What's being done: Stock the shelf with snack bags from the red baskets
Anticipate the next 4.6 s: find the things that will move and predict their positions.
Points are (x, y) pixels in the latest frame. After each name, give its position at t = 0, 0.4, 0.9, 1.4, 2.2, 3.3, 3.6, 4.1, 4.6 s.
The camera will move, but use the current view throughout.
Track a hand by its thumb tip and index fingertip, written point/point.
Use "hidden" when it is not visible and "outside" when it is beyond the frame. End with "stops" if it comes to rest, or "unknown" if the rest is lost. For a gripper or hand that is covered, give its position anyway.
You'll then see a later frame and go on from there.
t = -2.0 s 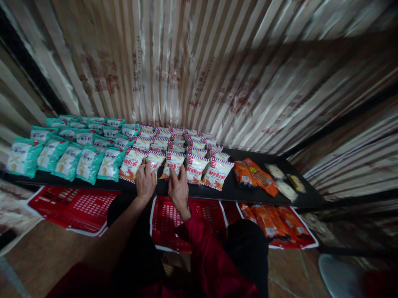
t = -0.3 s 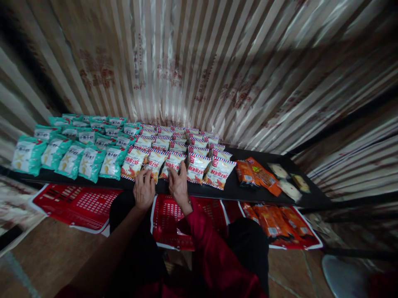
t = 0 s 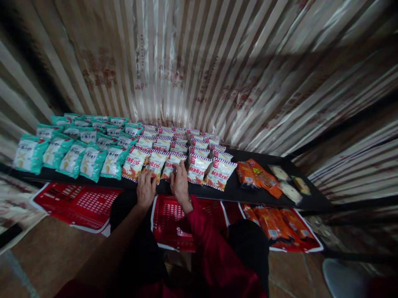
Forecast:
left hand: (155, 178)/(154, 172) (156, 177)/(155, 175) (156, 177)/(155, 175) (156, 176)/(155, 174) (137, 181)/(137, 173) (158, 176)/(144, 166) (156, 175)/(145, 166) stops
right hand: (174, 173)/(173, 164) (174, 173)/(176, 161) (172, 172)/(170, 162) (161, 156)/(159, 149) (159, 154)/(156, 153) (157, 156)/(154, 154) (157, 156)/(154, 154) (164, 157)/(161, 151) (172, 177)/(168, 169)

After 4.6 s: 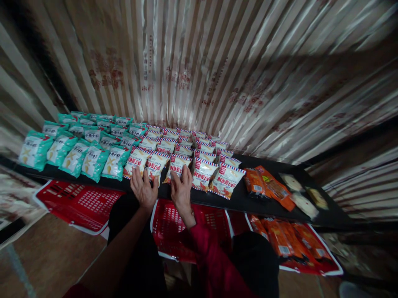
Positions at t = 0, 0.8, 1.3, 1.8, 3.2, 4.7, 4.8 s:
left hand: (156, 178)/(147, 168) (156, 178)/(146, 168) (164, 181)/(164, 169) (168, 182)/(171, 169) (168, 182)/(171, 169) (170, 182)/(174, 171) (171, 183)/(174, 171)

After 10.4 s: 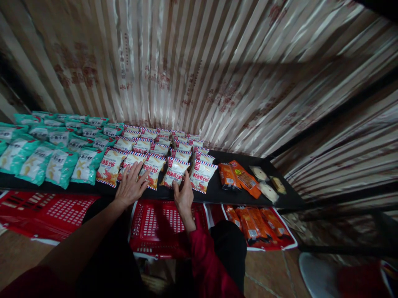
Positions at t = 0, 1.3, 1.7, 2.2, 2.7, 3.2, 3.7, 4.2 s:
left hand: (146, 182)/(150, 170) (165, 187)/(173, 178) (167, 186)/(174, 174) stops
right hand: (177, 182)/(187, 171) (172, 183)/(180, 173) (181, 181)/(186, 171) (183, 170)/(184, 163) (186, 164)/(184, 158) (192, 158)/(189, 154) (190, 156)/(186, 152) unknown

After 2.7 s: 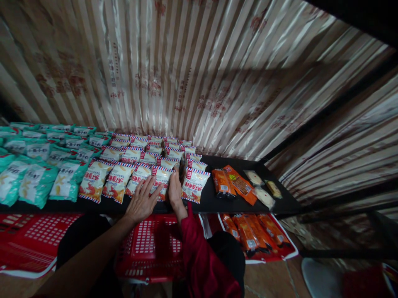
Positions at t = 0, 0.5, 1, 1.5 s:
right hand: (175, 173)/(175, 166) (182, 166)/(181, 161) (180, 164)/(177, 159) unknown

